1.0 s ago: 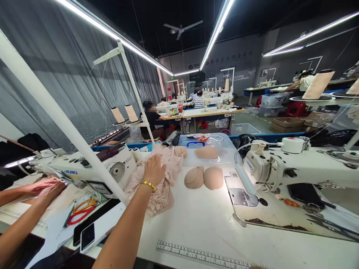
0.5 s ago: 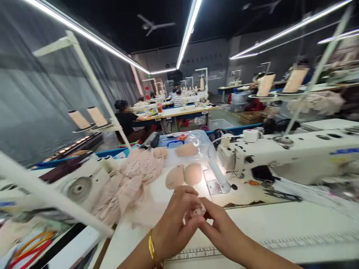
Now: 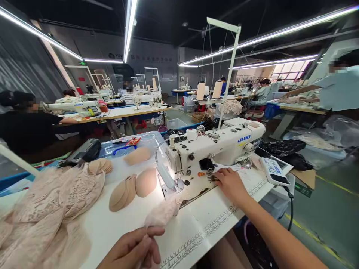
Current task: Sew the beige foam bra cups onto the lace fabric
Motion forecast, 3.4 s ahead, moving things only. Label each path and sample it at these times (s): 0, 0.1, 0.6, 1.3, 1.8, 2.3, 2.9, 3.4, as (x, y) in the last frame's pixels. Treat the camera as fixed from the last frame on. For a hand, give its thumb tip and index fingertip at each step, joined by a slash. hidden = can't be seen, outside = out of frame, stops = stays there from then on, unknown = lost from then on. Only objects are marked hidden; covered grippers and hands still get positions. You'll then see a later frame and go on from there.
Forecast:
sheer pink lace piece: (162, 214) (167, 214) (172, 204) (174, 215) (173, 244) (156, 247) (154, 241) (159, 253)
pink patterned lace piece: hidden outside outside (87, 247) stops
black thread snips: (213, 178) (209, 182) (172, 219) (221, 184) stops
beige foam bra cup: (122, 194) (122, 194) (122, 194) (122, 194) (122, 194) (122, 194) (128, 195) (148, 222)
left hand: (155, 234)/(167, 230) (164, 233)/(173, 225) (182, 228)/(185, 216) (163, 237)/(166, 235) (145, 249)/(146, 239) (146, 228)/(135, 244) (118, 200)/(124, 188) (140, 213)/(140, 219)
right hand: (217, 178)/(213, 177) (221, 178)/(217, 180) (178, 218)/(179, 223) (188, 212)/(181, 204) (164, 223)/(161, 217) (163, 219)/(167, 225) (164, 201)/(168, 206) (164, 201)/(165, 205)

